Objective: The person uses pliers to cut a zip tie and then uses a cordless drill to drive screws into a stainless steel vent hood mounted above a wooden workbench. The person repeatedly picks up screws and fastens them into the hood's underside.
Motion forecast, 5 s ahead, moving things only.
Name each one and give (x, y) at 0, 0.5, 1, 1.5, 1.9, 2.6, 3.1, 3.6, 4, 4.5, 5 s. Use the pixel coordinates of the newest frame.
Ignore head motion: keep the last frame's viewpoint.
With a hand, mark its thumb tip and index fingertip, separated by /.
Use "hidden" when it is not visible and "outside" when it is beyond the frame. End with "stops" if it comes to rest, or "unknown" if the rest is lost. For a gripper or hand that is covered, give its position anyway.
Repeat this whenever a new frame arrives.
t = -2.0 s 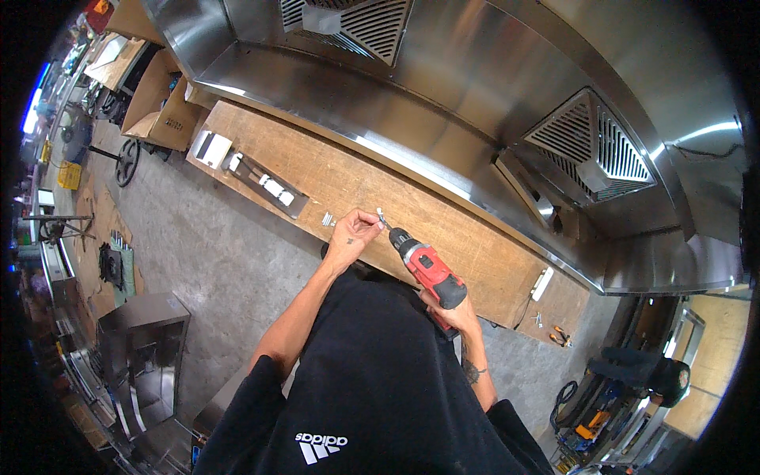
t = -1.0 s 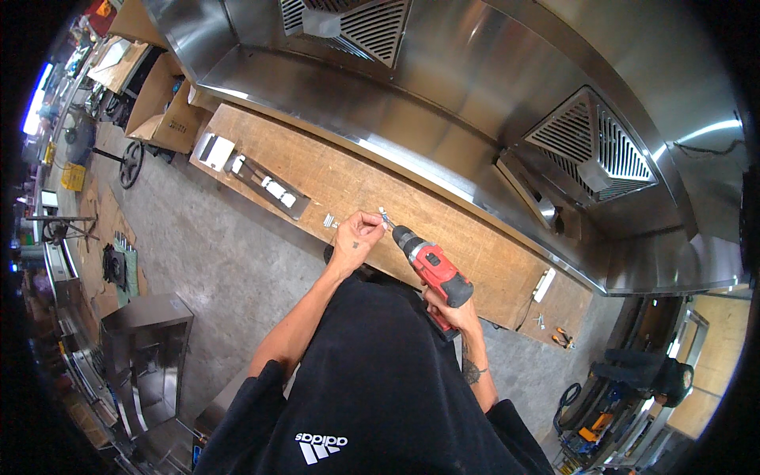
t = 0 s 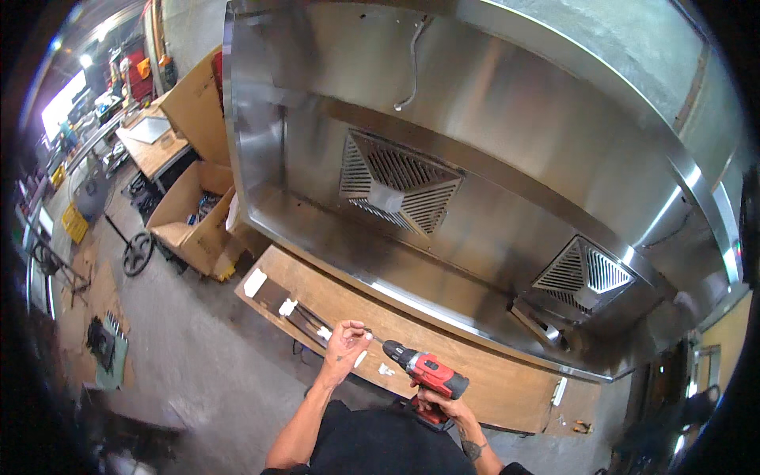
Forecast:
red and black cordless drill: (430, 374) (365, 325) (419, 202) (431, 127) (420, 105) (410, 90) (406, 78) (413, 76) (410, 73) (404, 76) (401, 76)
small metal clip with screw: (367, 332) (312, 257) (387, 113) (412, 46) hidden hidden hidden hidden hidden hidden hidden
left hand: (369, 336)/(362, 328) (309, 259)/(312, 245) (377, 120)/(382, 111) (402, 47)/(403, 38) (407, 21)/(407, 15) (417, 8)/outside (414, 19)/outside (411, 14)/outside (396, 16)/(390, 1) outside outside
right hand: (418, 393)/(414, 386) (344, 343)/(339, 332) (400, 218)/(389, 202) (414, 141)/(396, 123) (404, 115)/(386, 96) (395, 93)/(379, 81) (390, 79)/(379, 89) (402, 73)/(385, 86) (396, 75)/(379, 85) (390, 76)/(377, 76) (386, 79)/(372, 64)

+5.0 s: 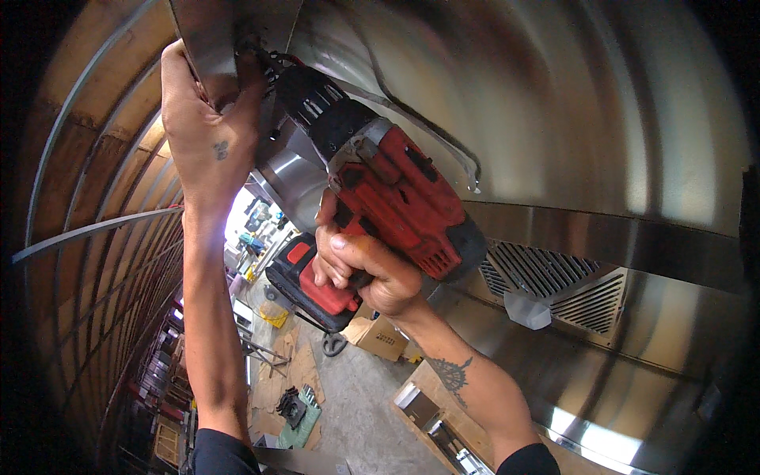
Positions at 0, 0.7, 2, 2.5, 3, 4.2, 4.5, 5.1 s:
red and black cordless drill: (387, 190) (388, 190) (400, 188) (501, 360) outside outside outside outside
left hand: (256, 61)/(229, 47) (248, 64)/(221, 45) (260, 85)/(237, 61) (242, 47)/(211, 34) unknown
right hand: (335, 242)/(316, 217) (332, 237)/(313, 222) (352, 232)/(335, 234) (464, 389)/(450, 339) outside outside outside outside

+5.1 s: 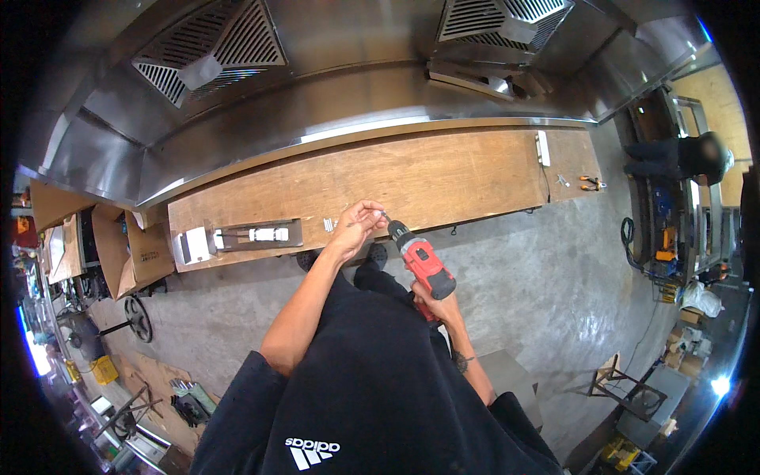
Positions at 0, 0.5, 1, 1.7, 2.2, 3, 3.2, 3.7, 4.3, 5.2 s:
red and black cordless drill: (424, 265) (431, 265) (427, 269) (432, 271) (423, 265) (415, 261) (402, 259) (314, 249) (225, 233) (115, 54)
small screw: (382, 214) (378, 224) (376, 225) (386, 222) (373, 213) (359, 205) (342, 208) (250, 214) (162, 212) hidden
small metal clip: hidden hidden hidden (353, 200) (360, 197) (358, 202) (341, 205) (250, 210) (154, 212) hidden
left hand: (379, 213)/(381, 208) (375, 220)/(378, 218) (373, 225)/(380, 222) (349, 208)/(352, 199) (359, 199)/(359, 196) (358, 211)/(354, 205) (341, 213)/(338, 209) (251, 220)/(249, 216) (153, 216)/(151, 207) unknown
right hand: (410, 285)/(415, 283) (419, 288)/(414, 277) (416, 291)/(420, 283) (420, 291)/(425, 287) (408, 285)/(414, 282) (400, 282)/(401, 274) (389, 282)/(389, 274) (307, 278)/(306, 270) (220, 260)/(221, 252) (95, 93)/(89, 85)

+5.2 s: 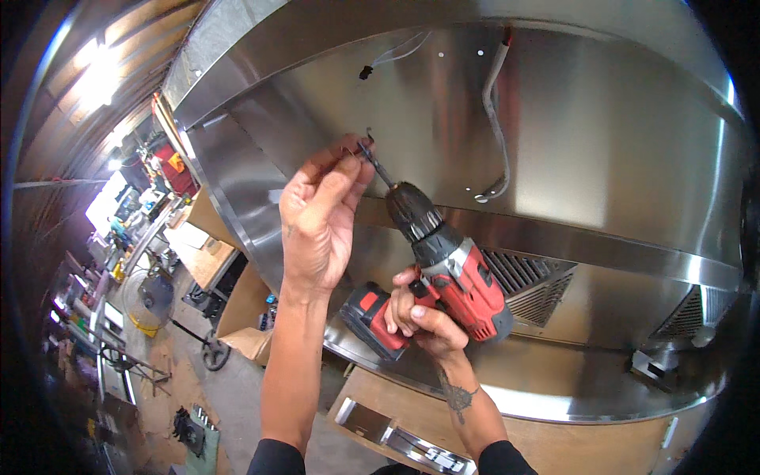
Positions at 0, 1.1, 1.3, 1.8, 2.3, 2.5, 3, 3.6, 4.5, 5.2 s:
red and black cordless drill: (461, 279) (396, 185) (400, 177) (389, 170) stops
left hand: (344, 165)/(347, 141) (315, 58)/(316, 27) (304, 51)/(312, 18) (289, 41)/(316, 15) (281, 43)/(309, 12) (295, 46)/(333, 14) (294, 42)/(333, 12) (292, 106)/(298, 76) (318, 21)/outside (320, 20)/outside
right hand: (416, 311)/(396, 271) (361, 215)/(326, 179) (367, 205)/(341, 203) (352, 201)/(336, 222) (354, 201)/(333, 220) (355, 198)/(331, 217) (354, 199)/(330, 215) (357, 192)/(323, 209) (355, 197)/(336, 217) (348, 201)/(316, 184)

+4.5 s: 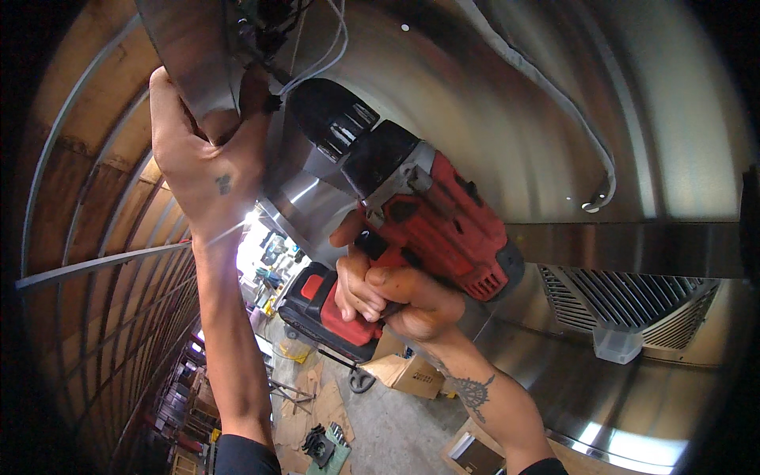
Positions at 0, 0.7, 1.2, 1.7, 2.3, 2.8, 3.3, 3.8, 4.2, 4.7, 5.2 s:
red and black cordless drill: (425, 213) (426, 210) (428, 210) (432, 205) (447, 198) (458, 195) stops
left hand: (259, 84)/(218, 61) (256, 84)/(220, 69) (250, 72)/(218, 69) (246, 73)/(216, 66) (254, 76)/(211, 69) (253, 70)/(213, 67) (250, 81)/(214, 69) (249, 67)/(211, 66) (255, 76)/(217, 70) (259, 81)/(208, 62) (261, 78)/(205, 58)
right hand: (375, 265)/(367, 288) (371, 270)/(339, 253) (376, 262)/(347, 261) (385, 253)/(357, 271) (401, 265)/(366, 276) (412, 274)/(358, 245) (400, 277)/(351, 247) (401, 272)/(354, 247) (400, 275)/(352, 247) (398, 277)/(351, 245) (391, 279)/(351, 248)

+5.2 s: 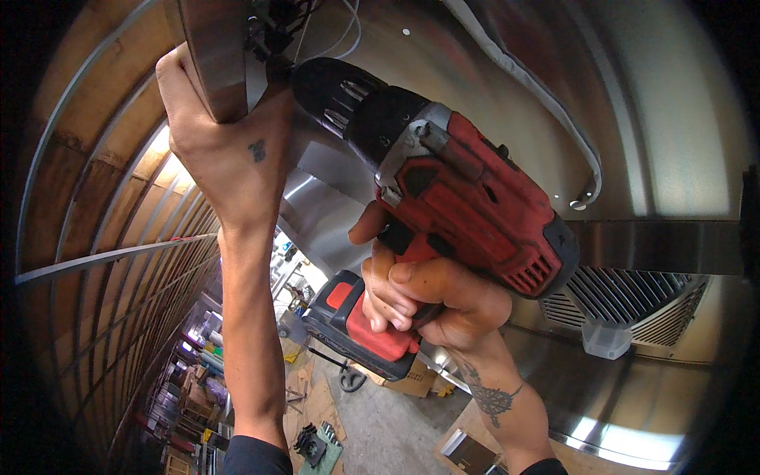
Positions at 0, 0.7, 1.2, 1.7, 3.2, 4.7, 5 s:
red and black cordless drill: (457, 190) (472, 188) (471, 192) (469, 202) (465, 207) outside outside
right hand: (396, 268)/(355, 240) (417, 266)/(385, 274) (417, 273)/(404, 299) (409, 280)/(374, 268) (404, 281)/(404, 299) (486, 472)/(481, 421) outside/(506, 458)

